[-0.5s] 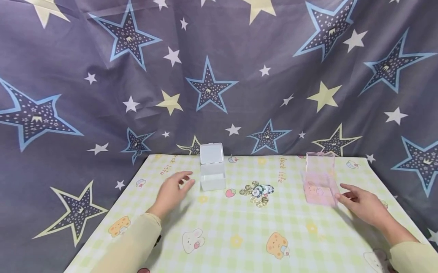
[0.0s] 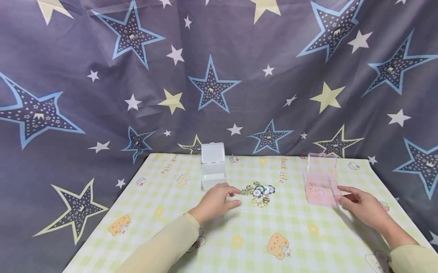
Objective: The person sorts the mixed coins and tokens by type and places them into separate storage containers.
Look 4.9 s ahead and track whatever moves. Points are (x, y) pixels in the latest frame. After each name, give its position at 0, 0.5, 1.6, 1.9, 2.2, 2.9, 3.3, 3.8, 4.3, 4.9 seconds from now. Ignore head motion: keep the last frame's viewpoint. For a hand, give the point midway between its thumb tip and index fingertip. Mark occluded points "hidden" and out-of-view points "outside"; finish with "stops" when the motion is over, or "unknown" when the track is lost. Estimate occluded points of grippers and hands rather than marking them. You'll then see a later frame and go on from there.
left hand: (235, 197) (250, 192) (252, 193) (251, 194) (251, 194) (253, 193) stops

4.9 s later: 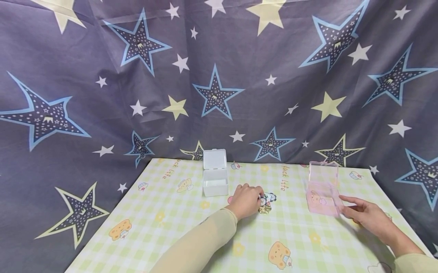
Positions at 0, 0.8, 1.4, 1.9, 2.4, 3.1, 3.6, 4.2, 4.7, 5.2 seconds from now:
black-rimmed poker chip: (263, 200) (263, 200) (262, 200) (262, 201) (265, 193) (297, 200) (308, 200) (310, 198) (313, 197) (317, 203)
left hand: (255, 197) (255, 196) (255, 197) (255, 198) (258, 190) (288, 197) (299, 196) (301, 195) (303, 194) (299, 196)

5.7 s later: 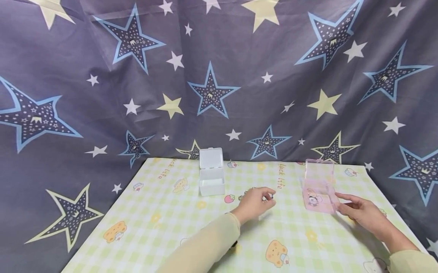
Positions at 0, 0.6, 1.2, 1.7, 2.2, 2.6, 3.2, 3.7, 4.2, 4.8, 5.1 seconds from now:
green-rimmed poker chip: (258, 196) (258, 196) (258, 196) (258, 196) (258, 197) (260, 191) (268, 188) (290, 193) (299, 193) (301, 195) (304, 197)
left hand: (269, 196) (249, 193) (254, 196) (253, 197) (251, 193) (251, 188) (260, 186) (281, 189) (289, 190) (292, 193) (296, 196)

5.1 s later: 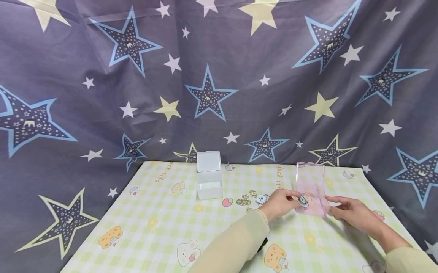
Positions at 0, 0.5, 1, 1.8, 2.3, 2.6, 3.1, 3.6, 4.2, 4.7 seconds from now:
white poker chip: (261, 199) (261, 199) (261, 199) (261, 199) (261, 199) (260, 199) (260, 199) (258, 201) (263, 196) (273, 196)
left hand: (295, 199) (285, 198) (262, 191) (253, 196) (257, 198) (257, 199) (253, 196) (250, 196) (255, 192) (265, 192)

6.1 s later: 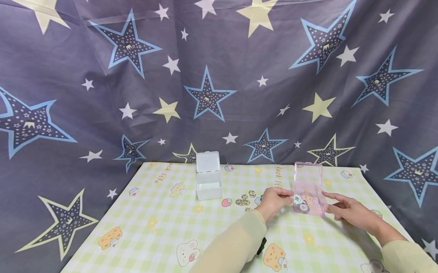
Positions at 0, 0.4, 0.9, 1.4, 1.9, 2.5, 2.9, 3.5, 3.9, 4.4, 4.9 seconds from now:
left hand: (287, 197) (289, 197) (293, 199) (294, 198) (285, 192) (274, 187) (261, 191) (259, 198) (259, 196) (259, 191) (263, 191)

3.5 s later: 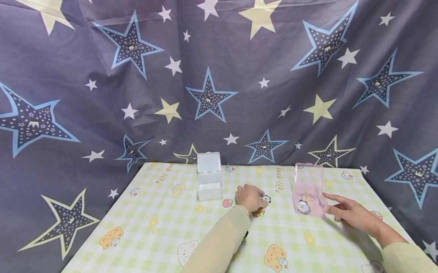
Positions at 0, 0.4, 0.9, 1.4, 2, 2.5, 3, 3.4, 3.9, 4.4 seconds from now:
dark blue-rimmed poker chip: (266, 199) (267, 199) (266, 197) (273, 195) (279, 194) (290, 194) (293, 194) (296, 195) (298, 195) (302, 202)
left hand: (260, 199) (260, 197) (260, 192) (264, 192) (271, 193) (281, 194) (284, 194) (288, 195) (292, 195) (298, 198)

